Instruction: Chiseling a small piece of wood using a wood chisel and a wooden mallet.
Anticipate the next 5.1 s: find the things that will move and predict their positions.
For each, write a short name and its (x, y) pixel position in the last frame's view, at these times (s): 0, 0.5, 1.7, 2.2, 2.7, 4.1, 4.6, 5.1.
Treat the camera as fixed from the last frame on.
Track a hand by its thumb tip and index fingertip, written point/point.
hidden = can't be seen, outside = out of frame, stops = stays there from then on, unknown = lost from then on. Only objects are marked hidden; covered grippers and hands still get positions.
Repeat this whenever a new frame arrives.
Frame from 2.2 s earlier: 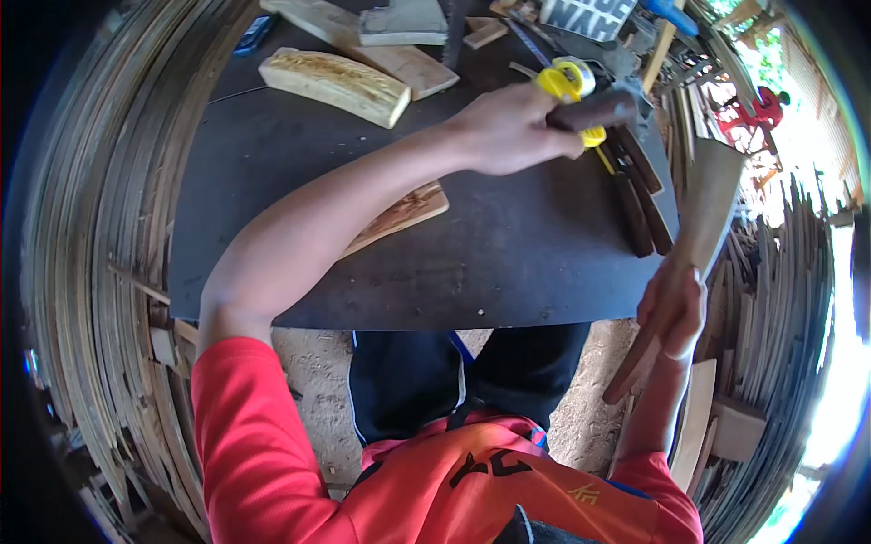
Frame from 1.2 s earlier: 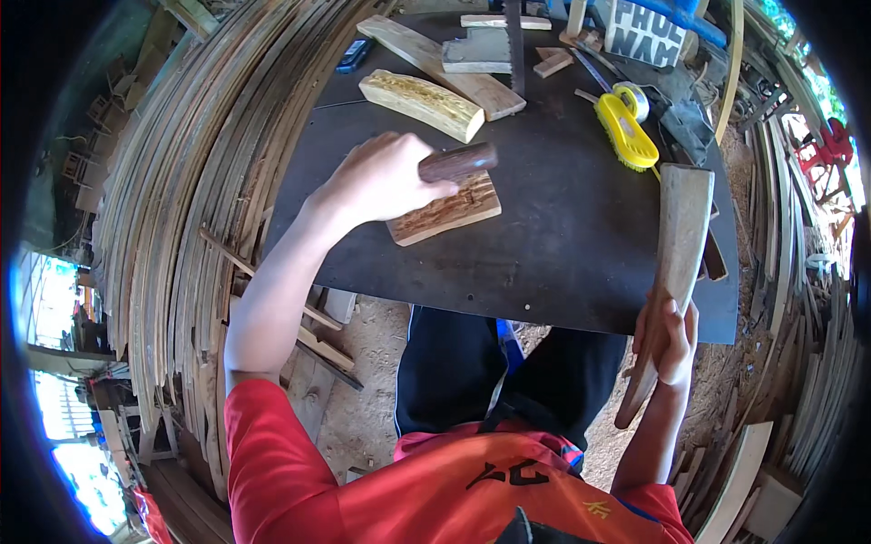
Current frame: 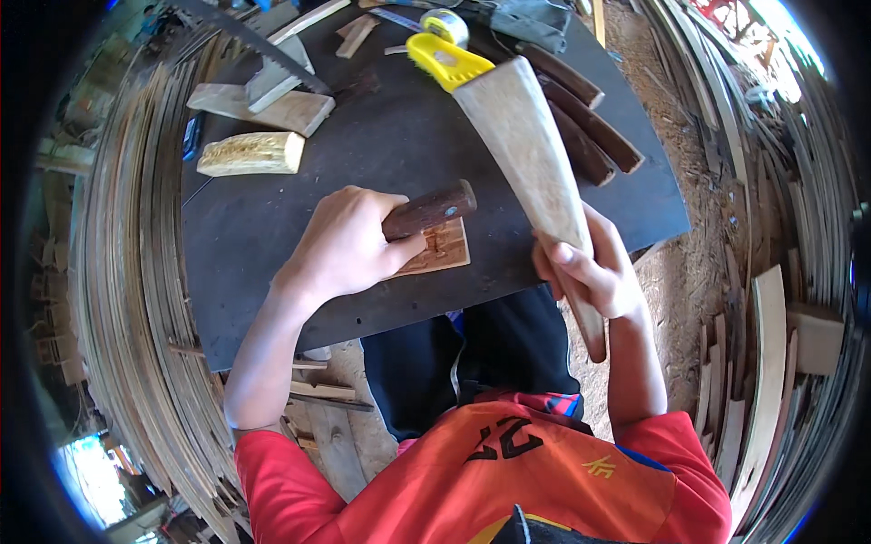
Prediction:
wood chisel with dark brown handle: (415, 215) (410, 230) (269, 268) (287, 258) (279, 257) (372, 123) (393, 175) (375, 193)
long wooden mallet club: (539, 190) (538, 191) (574, 206) (589, 211) (579, 202) (589, 193) stops
small carved reddish wood block: (425, 249) (411, 263) stops
left hand: (412, 233)/(393, 226) (408, 247)/(388, 245) (162, 228)/(215, 279) (206, 213)/(257, 250) (168, 245)/(268, 265) (441, 26)/(449, 67) (331, 37)/(343, 77) (307, 66)/(308, 125)
right hand: (554, 247)/(532, 208) (550, 247)/(529, 215) (584, 220)/(551, 219) (607, 198)/(560, 216) (595, 195)/(557, 218) (605, 181)/(561, 207) (614, 174)/(566, 197) (612, 180)/(564, 200)

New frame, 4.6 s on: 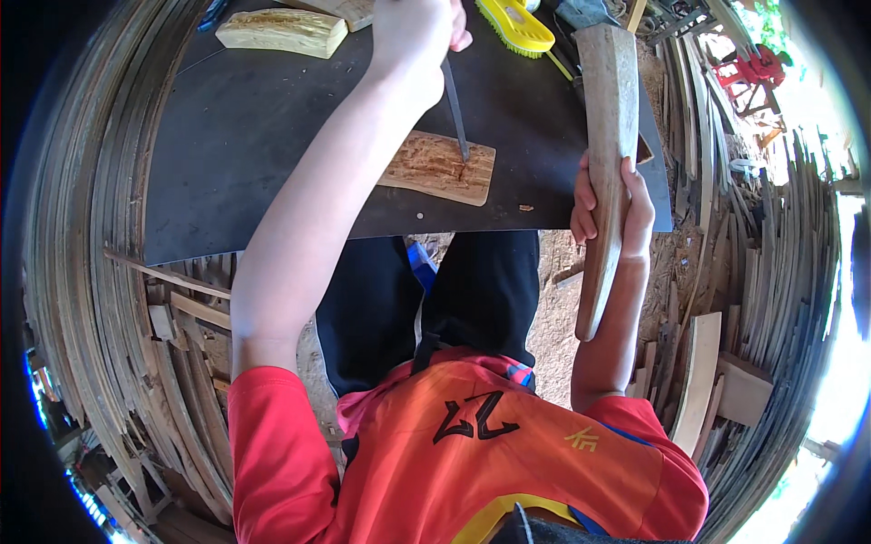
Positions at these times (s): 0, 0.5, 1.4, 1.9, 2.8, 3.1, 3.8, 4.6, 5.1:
wood chisel with dark brown handle: (448, 79) (436, 82) (641, 70) (630, 60) (614, 41) (634, 66) (649, 103) (370, 182) (322, 116)
long wooden mallet club: (610, 163) (609, 160) (761, 183) (800, 249) (775, 209) (821, 230) (826, 253) (597, 177) (514, 61)
small carved reddish wood block: (433, 167) (433, 167) (433, 167) (433, 167) (433, 167) (433, 167) (433, 167) (421, 159) (365, 94)
left hand: outside outside (662, 124)/(637, 121) (651, 118)/(651, 89) (649, 98)/(623, 88) (640, 132)/(643, 92) (654, 163)/(647, 138) (359, 192)/(358, 167) (320, 125)/(320, 107)
right hand: (632, 154)/(580, 162) (630, 158)/(578, 164) (767, 195)/(725, 163) (810, 282)/(774, 236) (780, 237)/(738, 209) (815, 299)/(788, 233) (810, 302)/(782, 249) (605, 229)/(590, 201) (526, 78)/(511, 84)

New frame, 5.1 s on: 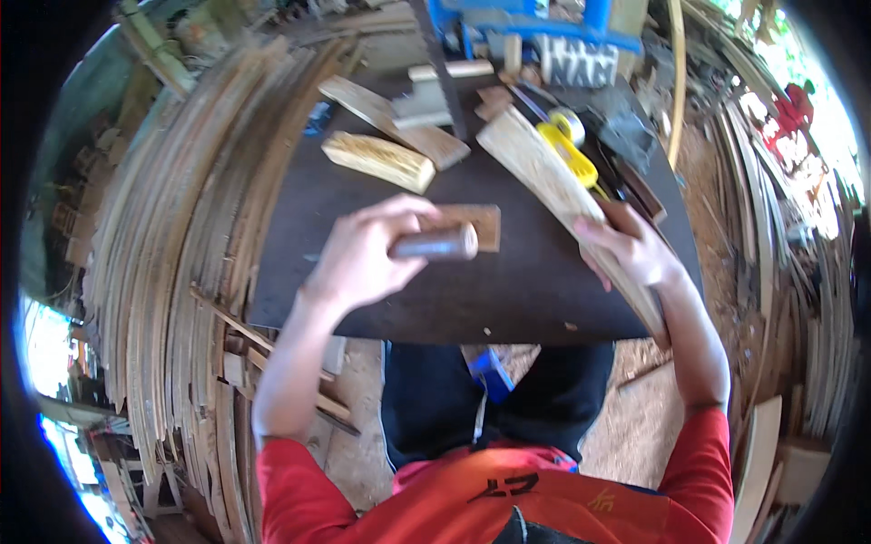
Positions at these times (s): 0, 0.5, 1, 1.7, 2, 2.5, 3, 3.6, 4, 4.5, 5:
wood chisel with dark brown handle: (422, 245) (323, 463) (264, 205) (334, 187) (344, 179) (352, 155) (340, 161) (343, 148) (352, 131) (359, 139) (371, 141)
long wooden mallet club: (569, 204) (559, 221) (568, 225) (570, 225) (572, 229) (570, 225) (566, 224) (569, 226) (574, 218) outside (188, 148)
left hand: (420, 251)/(420, 237) (436, 514)/(446, 493) (217, 234)/(294, 183) (347, 179)/(354, 177) (340, 147)/(356, 170) (344, 120)/(346, 157) (323, 155)/(327, 179) (338, 144)/(335, 168) (370, 139)/(357, 159) (384, 147)/(365, 163) (391, 139)/(374, 156)
right hand: (576, 222)/(568, 221) (571, 218)/(564, 248) (572, 219)/(569, 244) (571, 219)/(572, 246) (570, 217)/(574, 247) (570, 220)/(566, 244) (571, 223)/(568, 251) (572, 221)/(571, 249) (572, 227)/(570, 238) (344, 113)/(384, 32) (238, 138)/(317, 48)

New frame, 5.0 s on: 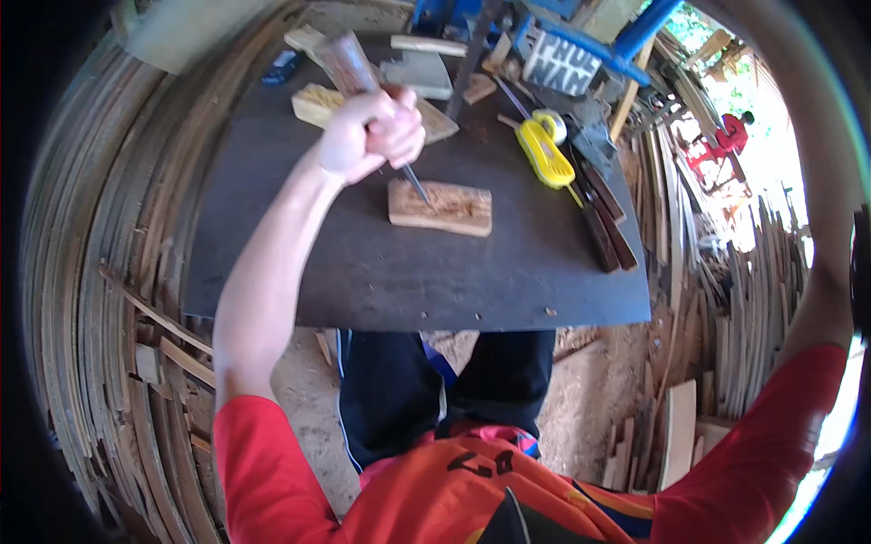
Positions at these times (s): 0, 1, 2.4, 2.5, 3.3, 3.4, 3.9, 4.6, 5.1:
wood chisel with dark brown handle: (370, 106) (344, 119) (364, 136) (372, 133) (334, 177) (329, 178) (325, 175) (323, 170) (323, 133)
long wooden mallet club: (211, 24) (273, 79) (560, 88) (585, 124) (581, 287) (564, 288) (561, 287) (572, 278) (551, 268)
small carved reddish wood block: (441, 208) (441, 208) (441, 208) (441, 208) (441, 208) (441, 208) (441, 208) (441, 208) (448, 225)
left hand: (397, 109)/(365, 124) (368, 124)/(335, 133) (391, 139)/(394, 165) (402, 136)/(405, 162) (372, 172)/(351, 184) (368, 176)/(350, 185) (360, 170)/(351, 179) (359, 164)/(352, 176) (318, 87)/(335, 117)
right hand: (352, 27)/outside (370, 83)/outside (578, 109)/(588, 65) (600, 156)/(611, 105) (586, 268)/(563, 287) (575, 271)/(556, 295) (581, 268)/(564, 289) (575, 265)/(561, 283) (555, 263)/(548, 278)

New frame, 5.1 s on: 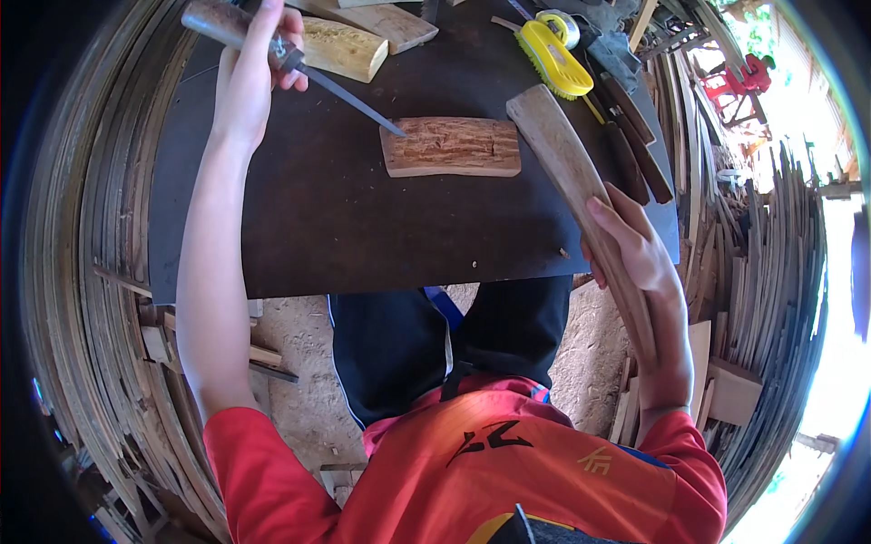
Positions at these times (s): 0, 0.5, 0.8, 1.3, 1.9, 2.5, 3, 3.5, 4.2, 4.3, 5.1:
wood chisel with dark brown handle: (282, 53) (298, 57) (328, 35) (255, 50) (255, 51) (304, 64) (335, 34) (335, 46) (355, 38) (355, 37) outside
long wooden mallet club: (585, 204) (550, 237) (501, 304) (437, 232) (444, 199) (561, 229) (540, 280) (538, 281) (530, 276) (523, 275) (732, 35)
small carved reddish wood block: (450, 147) (402, 187) (402, 187) (391, 177) (426, 174) stops
left hand: (265, 3)/(297, 32) outside/(272, 17) outside/(258, 11) (203, 18)/(247, 23) (217, 15)/(257, 6) (285, 13)/(300, 21) outside outside outside outside outside
right hand: (591, 198)/(581, 215) (567, 288)/(563, 239) (550, 314)/(528, 259) (471, 242)/(431, 191) (478, 245)/(483, 184) (584, 280)/(591, 227) (567, 310)/(566, 257) (567, 311)/(565, 256) (561, 304)/(555, 248) (557, 303)/(550, 246) (734, 69)/(724, 16)

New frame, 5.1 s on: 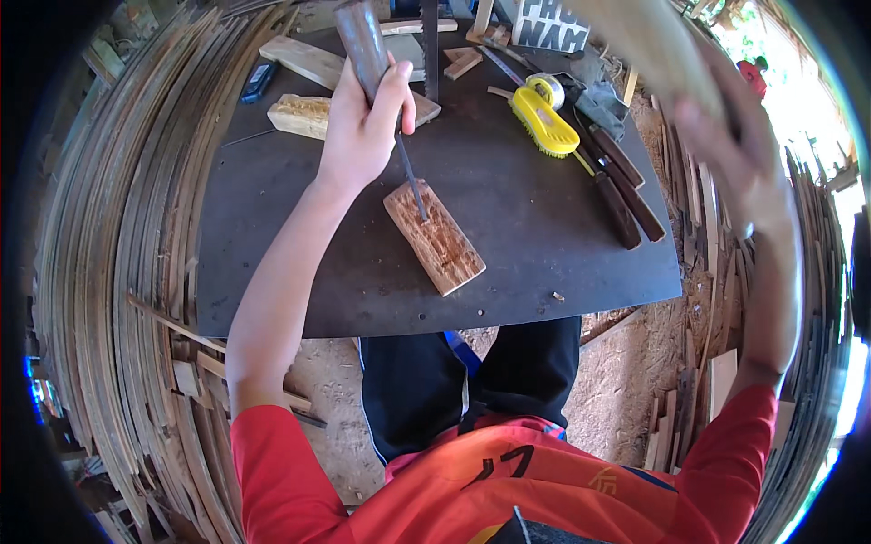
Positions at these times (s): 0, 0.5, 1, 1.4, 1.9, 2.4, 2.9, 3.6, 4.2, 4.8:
wood chisel with dark brown handle: (378, 84) (387, 97) (387, 104) (383, 97) (389, 111) (410, 160) (228, 155) (382, 230) (502, 120) (528, 112)
long wooden mallet club: (674, 68) (781, 84) (777, 69) (697, 56) (609, 59) (591, 110) (520, 160) (564, 151) (578, 159) (578, 172)
small carved reddish wood block: (434, 237) (434, 237) (434, 237) (434, 237) (400, 259) (319, 272) (507, 234) stops
left hand: (397, 65)/(400, 64) (403, 65)/(403, 71) (398, 62)/(400, 74) (390, 64)/(401, 74) (397, 64)/(407, 95) (445, 172)/(424, 187) (274, 189)/(265, 171) (397, 262)/(394, 214) (535, 75)/(504, 117) (571, 114)/(536, 142)
right hand: (674, 104)/(670, 48) outside outside outside (481, 14)/(494, 17) (613, 116)/(588, 109) (533, 181)/(530, 154) (576, 143)/(544, 146) (579, 136)/(547, 133) (575, 140)/(544, 137)

